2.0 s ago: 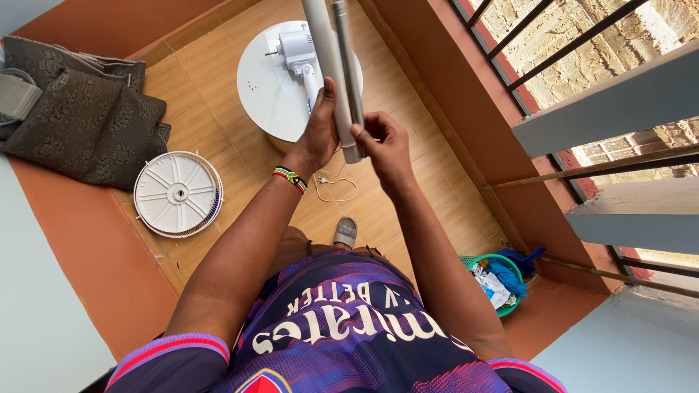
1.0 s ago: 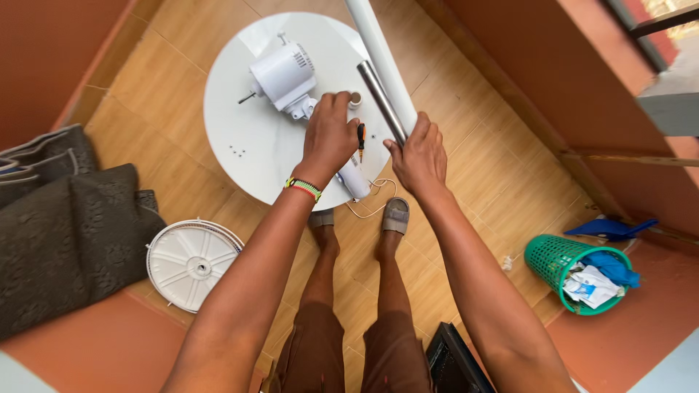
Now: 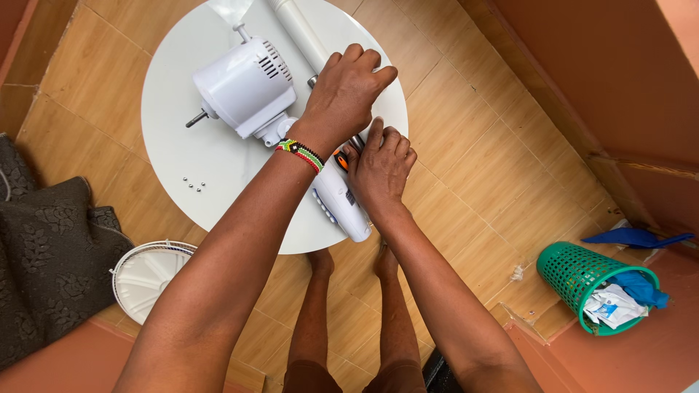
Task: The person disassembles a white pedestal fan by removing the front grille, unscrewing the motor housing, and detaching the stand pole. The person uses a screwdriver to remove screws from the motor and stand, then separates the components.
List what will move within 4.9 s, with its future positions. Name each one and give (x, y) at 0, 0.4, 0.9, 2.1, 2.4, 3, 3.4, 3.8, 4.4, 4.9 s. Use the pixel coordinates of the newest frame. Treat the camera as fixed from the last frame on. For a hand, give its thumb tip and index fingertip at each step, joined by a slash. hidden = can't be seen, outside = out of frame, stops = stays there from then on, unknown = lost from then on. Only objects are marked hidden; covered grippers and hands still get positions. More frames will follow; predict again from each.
white plastic stand pole: (313, 50) (302, 66) (250, 218) stops
chrome metal tube: (356, 139) (346, 155) (229, 227) stops
short white plastic collar: (340, 117) (355, 103) (226, 217) stops
white fan motor with control column: (268, 118) (268, 118) (268, 118) (297, 103) (284, 110) (266, 122) (261, 119) (265, 114) (254, 120) (217, 133)
orange and black screwdriver: (343, 162) (343, 162) (343, 162) (347, 118) (322, 129) (338, 140) (309, 141) (285, 129) (316, 152) (398, 228)
left hand: (365, 96)/(386, 79) (346, 103)/(366, 82) (283, 171)/(281, 166) (260, 124)/(247, 102) (242, 112)/(261, 106) (261, 164)/(257, 156) (257, 141)/(254, 124) (262, 137)/(261, 122) (301, 166)/(277, 159) (277, 155)/(264, 150)
right hand: (345, 147)/(381, 119) (347, 149)/(377, 120) (338, 168)/(338, 158) (332, 130)/(331, 114) (289, 140)/(300, 115) (310, 149)/(318, 135) (278, 147)/(291, 145) (262, 139)/(280, 134) (300, 172)/(306, 140) (381, 227)/(377, 234)

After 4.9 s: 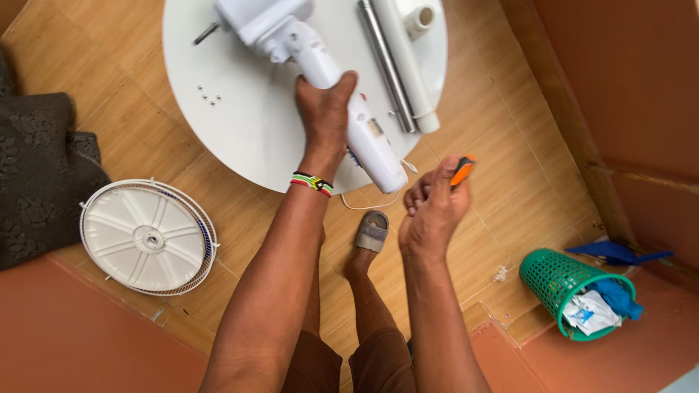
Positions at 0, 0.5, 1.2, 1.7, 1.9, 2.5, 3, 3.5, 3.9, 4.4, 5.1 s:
white fan motor with control column: (293, 38) (191, 43) (143, 82) (187, 51) (241, 50) (277, 51) (306, 47) (304, 55) (320, 60) (333, 60) (332, 49)
orange and black screwdriver: (460, 174) (374, 146) (336, 152) (395, 156) (405, 122) (413, 104) (404, 91) (405, 78) (386, 78) hidden hidden
left hand: (355, 70)/(336, 68) (301, 67)/(223, 54) (270, 80)/(147, 79) (288, 75)/(200, 63) (324, 89)/(256, 69) (342, 98)/(296, 78) (358, 95)/(322, 82) (359, 98)/(327, 99) (359, 94)/(333, 112) (324, 74)/(335, 66) (328, 65)/(336, 66)
right hand: (454, 160)/(441, 175) (382, 131)/(356, 126) (340, 139)/(315, 119) (400, 142)/(379, 144) (410, 107)/(386, 103) (405, 95)/(395, 88) (385, 89)/(383, 91) (392, 82)/(402, 74) (375, 80)/(381, 81) (340, 78)/(362, 67) (356, 70)/(341, 63)

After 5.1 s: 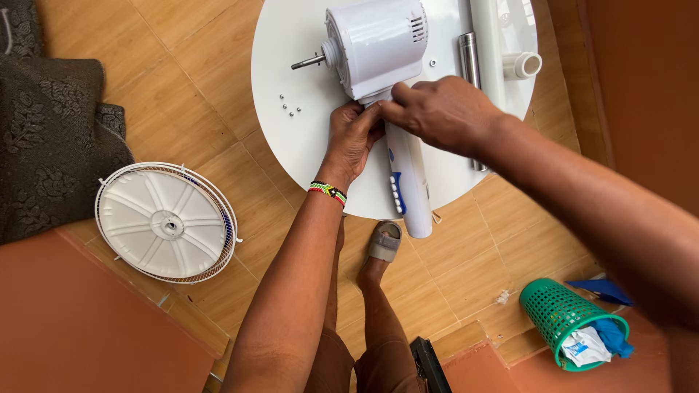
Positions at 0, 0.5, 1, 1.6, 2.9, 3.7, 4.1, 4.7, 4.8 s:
right hand: (411, 116)/(397, 106) (393, 107)/(418, 109) (418, 115)/(398, 108) (399, 108)/(396, 98) (395, 98)/(401, 115) (390, 100)/(405, 104) (408, 116)/(389, 116) (396, 107)/(394, 96) (409, 111)/(384, 103)

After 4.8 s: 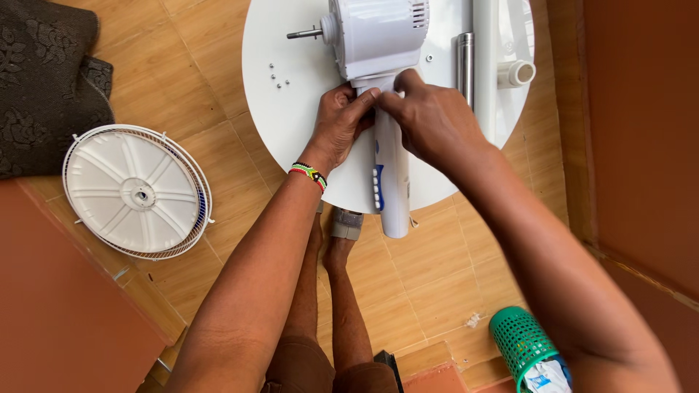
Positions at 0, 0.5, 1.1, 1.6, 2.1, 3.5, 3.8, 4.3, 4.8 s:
white fan motor with control column: (382, 68) (379, 65) (378, 71) (380, 69) (373, 72) (365, 86) (365, 86) (365, 86) (382, 103)
orange and black screwdriver: hidden hidden (431, 110) hidden hidden hidden hidden (386, 148) hidden
small metal nut: hidden hidden hidden hidden hidden (327, 126) (315, 120) (297, 110) (297, 110)
left hand: (374, 89)/(377, 90) (375, 89)/(380, 88) (374, 93)/(378, 89) (375, 89)/(379, 87) (371, 91)/(370, 78) (267, 118)/(310, 116) (243, 119)/(271, 112) (323, 129)/(325, 120) (379, 105)/(387, 108)
right hand: (404, 109)/(380, 96) (386, 86)/(404, 91) (395, 94)/(412, 90) (399, 108)/(386, 91) (380, 88)/(401, 106) (327, 132)/(330, 124) (295, 110)/(300, 111) (364, 125)/(368, 125) (390, 108)/(406, 110)

